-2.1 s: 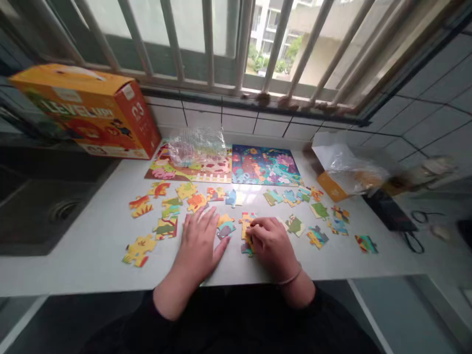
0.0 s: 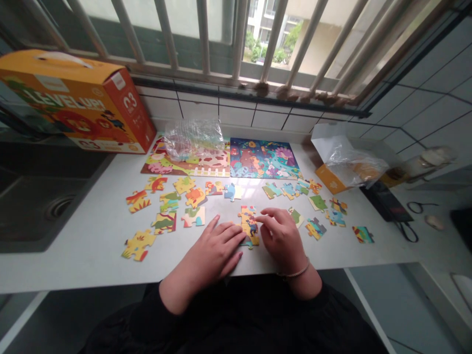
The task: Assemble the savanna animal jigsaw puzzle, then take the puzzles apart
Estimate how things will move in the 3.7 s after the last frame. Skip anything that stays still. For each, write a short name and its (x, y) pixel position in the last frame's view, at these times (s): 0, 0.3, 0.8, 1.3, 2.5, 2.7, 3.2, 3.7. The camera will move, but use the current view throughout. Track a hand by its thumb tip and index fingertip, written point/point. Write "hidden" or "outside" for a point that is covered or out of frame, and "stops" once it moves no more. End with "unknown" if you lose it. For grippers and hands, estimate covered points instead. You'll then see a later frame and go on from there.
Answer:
grey, teal and yellow edge puzzle piece: (316, 228) (316, 228) (316, 228) (316, 228) (320, 231) (307, 228) (232, 232) (229, 230)
left hand: (240, 250)/(249, 238) (238, 249)/(246, 237) (235, 247)/(246, 238) (237, 245)/(240, 239) (234, 232)/(237, 222) (230, 234)/(231, 221) (233, 246)/(234, 221) (221, 242)/(228, 226)
right hand: (265, 222)/(256, 220) (296, 228)/(288, 224) (256, 248)/(243, 237) (256, 247)/(243, 236) (321, 230)/(324, 223) (311, 226)/(309, 227) (234, 237)/(242, 232) (240, 238)/(233, 235)

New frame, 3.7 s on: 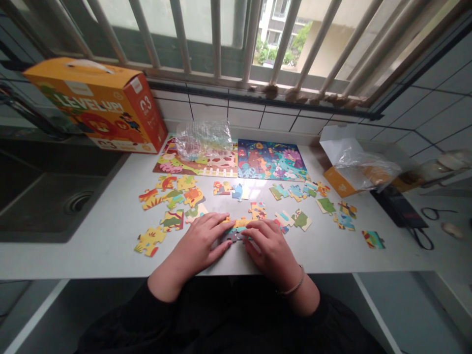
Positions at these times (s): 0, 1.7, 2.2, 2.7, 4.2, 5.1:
grey, teal and yellow edge puzzle piece: (237, 229) (227, 226) stops
left hand: (228, 241)/(235, 225) (263, 295)/(282, 282) (277, 343)/(276, 335) (259, 306)/(269, 305) (183, 212)/(184, 213) (238, 254)/(231, 265)
right hand: (247, 237)/(240, 235) outside/(216, 342) unknown

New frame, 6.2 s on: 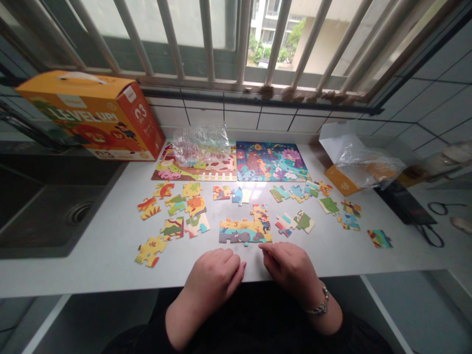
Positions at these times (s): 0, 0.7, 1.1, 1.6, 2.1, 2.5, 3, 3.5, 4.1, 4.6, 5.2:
left hand: (242, 263)/(234, 274) (242, 263)/(234, 274) (242, 263)/(234, 274) (241, 262)/(234, 274) (242, 263)/(234, 274) (242, 263)/(234, 275) (241, 263)/(234, 274) (242, 263)/(234, 274) (242, 263)/(234, 273) (242, 263)/(234, 274) (241, 264)/(243, 259)
right hand: (266, 253)/(260, 250) (265, 253)/(260, 250) (266, 253)/(260, 250) (266, 252)/(260, 250) (266, 253)/(260, 249) (266, 252)/(260, 250) (266, 253)/(260, 249) (266, 253)/(260, 249) (266, 253)/(260, 249) (266, 252)/(260, 250) (281, 201)/(289, 196)

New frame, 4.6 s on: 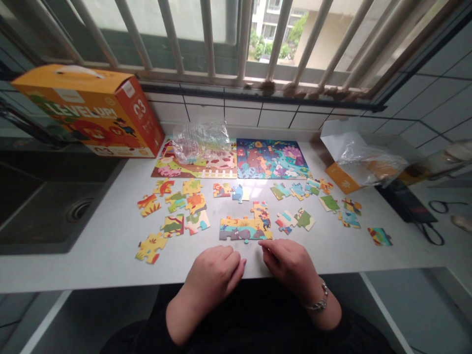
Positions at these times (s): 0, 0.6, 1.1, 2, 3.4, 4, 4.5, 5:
teal and green puzzle piece: (280, 191) (280, 191) (277, 193) (246, 253) (248, 251) stops
left hand: (242, 260)/(234, 271) (241, 261)/(242, 256) (241, 262)/(245, 249) (240, 262)/(243, 261) (246, 265)/(248, 255) (243, 262)/(248, 252) (241, 263)/(241, 266) (241, 263)/(242, 267)
right hand: (265, 250)/(260, 247) (281, 198)/(289, 194) (276, 199)/(281, 188) (252, 265)/(246, 242) (254, 262)/(251, 242) stops

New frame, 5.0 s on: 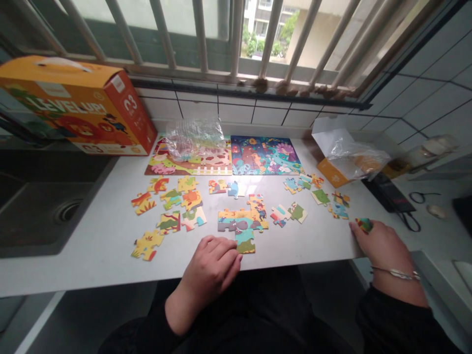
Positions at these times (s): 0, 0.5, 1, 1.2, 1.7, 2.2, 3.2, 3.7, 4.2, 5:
teal corner puzzle piece with red and yellow leaves: (361, 224) (358, 222) (230, 245) stops
green and cream puzzle piece: (297, 212) (297, 212) (297, 212) (297, 212) (297, 212) (297, 212) (306, 217) (301, 226) (311, 218) (310, 213)
left hand: (238, 256)/(239, 259) (237, 262)/(231, 278) (236, 263)/(232, 278) (236, 263)/(231, 278) (237, 263)/(231, 278) (235, 260)/(234, 266) (241, 256)/(242, 255) (240, 257)/(241, 257) (238, 256)/(240, 257) (201, 239)/(205, 225)

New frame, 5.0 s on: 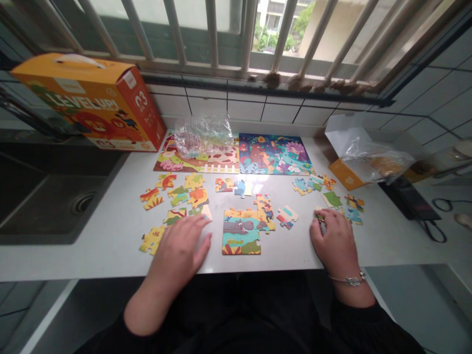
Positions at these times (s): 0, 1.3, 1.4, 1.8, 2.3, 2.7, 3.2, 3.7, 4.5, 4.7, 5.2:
yellow puzzle piece with a tree: (176, 216) (194, 228) (210, 231) (252, 242) (254, 241) (256, 241) (334, 224) (377, 230) stops
left hand: (206, 237)/(211, 224) (195, 236)/(193, 220) (210, 241)/(211, 225) (254, 259)/(255, 241) (249, 258)/(248, 249) (248, 256)/(249, 249) (247, 254)/(246, 251) (246, 253)/(246, 251) stops
right hand: (316, 220)/(314, 213) (315, 220)/(317, 212) (315, 220)/(317, 212) (315, 220)/(317, 212) (280, 240)/(277, 232) (259, 251)/(259, 236) (333, 234)/(340, 221) (367, 229)/(371, 225) (293, 218)/(292, 216) (293, 217)/(293, 216) (286, 218)/(292, 215)

